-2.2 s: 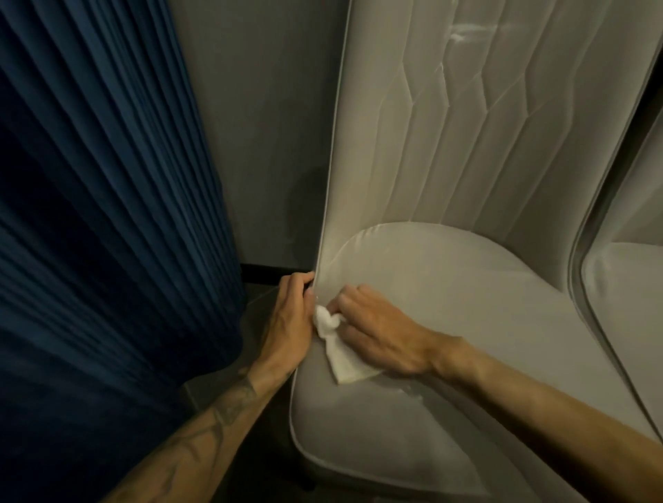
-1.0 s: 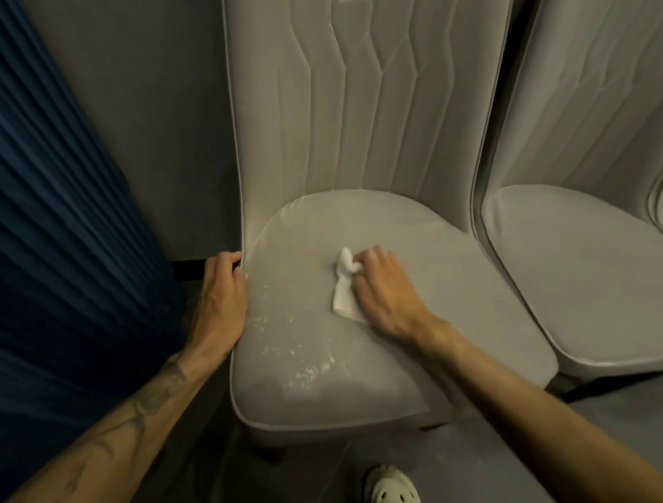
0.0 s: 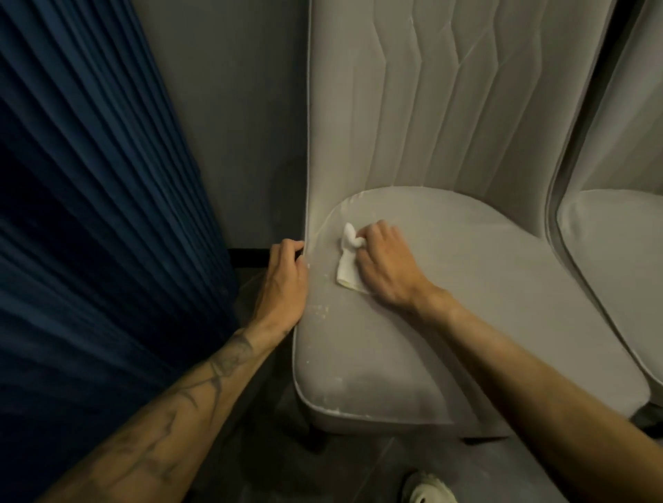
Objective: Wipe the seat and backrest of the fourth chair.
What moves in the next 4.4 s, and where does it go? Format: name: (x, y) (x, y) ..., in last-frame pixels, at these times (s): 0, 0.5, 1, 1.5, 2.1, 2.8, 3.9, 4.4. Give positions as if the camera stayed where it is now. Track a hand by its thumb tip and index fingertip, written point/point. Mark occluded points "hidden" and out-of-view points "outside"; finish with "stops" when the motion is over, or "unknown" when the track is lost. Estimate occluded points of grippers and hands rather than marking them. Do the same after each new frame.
white rag: (351, 260) (314, 277) (289, 412) (324, 429) (372, 379) (342, 270) (413, 290) (457, 300)
left hand: (302, 252)/(303, 247) (286, 261)/(300, 252) (299, 262)/(298, 254) (296, 266)/(297, 258) (300, 267)/(299, 258) (302, 241)/(303, 248) stops
right hand: (365, 244)/(366, 242) (321, 256)/(320, 252) (282, 380)/(286, 363) (328, 401)/(329, 382) (382, 355)/(383, 345) (345, 248)/(344, 249) (422, 259)/(420, 262) (473, 277)/(473, 281)

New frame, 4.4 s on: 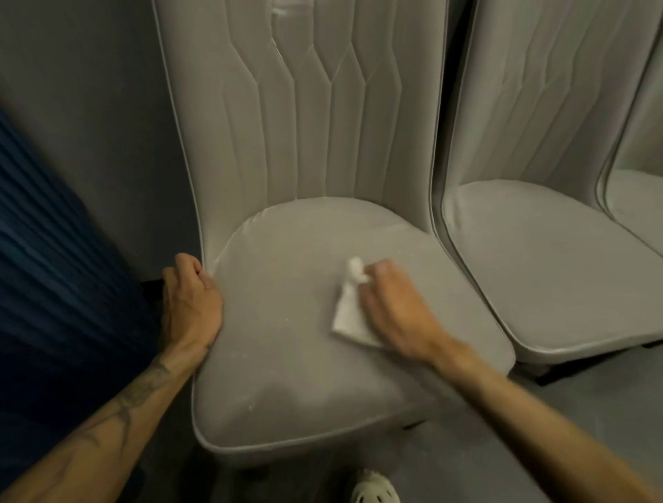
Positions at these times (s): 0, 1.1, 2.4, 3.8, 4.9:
white rag: (353, 308) (146, 498) outside (238, 47) (249, 63)
left hand: (200, 270)/(202, 275) (207, 299)/(202, 277) (222, 18)/outside (204, 14)/outside outside
right hand: (363, 284)/(366, 287) (149, 451)/(163, 435) outside (247, 37)/(248, 11) (266, 54)/(266, 29)

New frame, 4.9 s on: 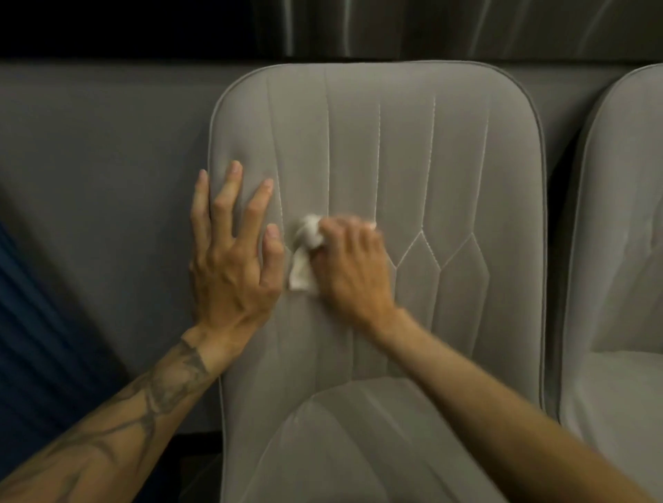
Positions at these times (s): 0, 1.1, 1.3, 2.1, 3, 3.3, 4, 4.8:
white rag: (305, 255) (363, 274) (386, 266) (316, 309) (274, 254) (235, 287) (281, 444) hidden
left hand: (265, 218)/(260, 176) (273, 238)/(261, 190) (273, 238)/(261, 192) (267, 238)/(261, 190) (230, 276)/(230, 224) (228, 368)/(210, 311) outside/(214, 451) unknown
right hand: (324, 243)/(326, 223) (378, 267)/(391, 252) (401, 257)/(410, 242) (333, 297)/(335, 285) (294, 239)/(301, 232) (256, 269)/(257, 254) (294, 419)/(302, 420) unknown

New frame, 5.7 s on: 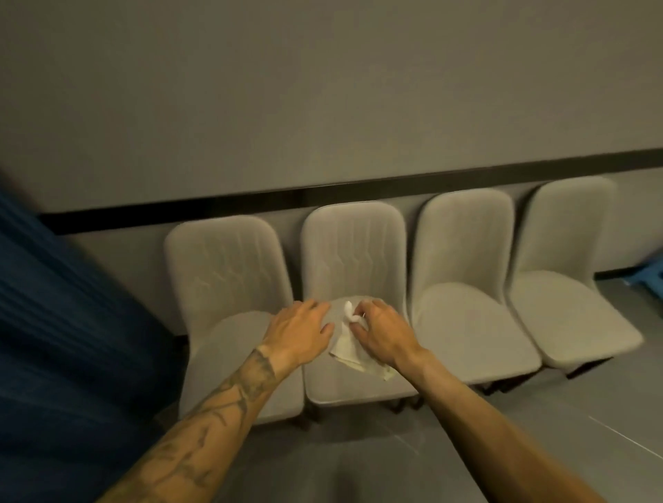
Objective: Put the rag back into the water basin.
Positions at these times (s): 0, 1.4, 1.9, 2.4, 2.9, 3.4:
white rag: (353, 345) outside outside outside outside outside
left hand: (332, 320)/(328, 301) outside outside outside outside outside
right hand: (351, 319)/(356, 315) outside outside outside outside outside

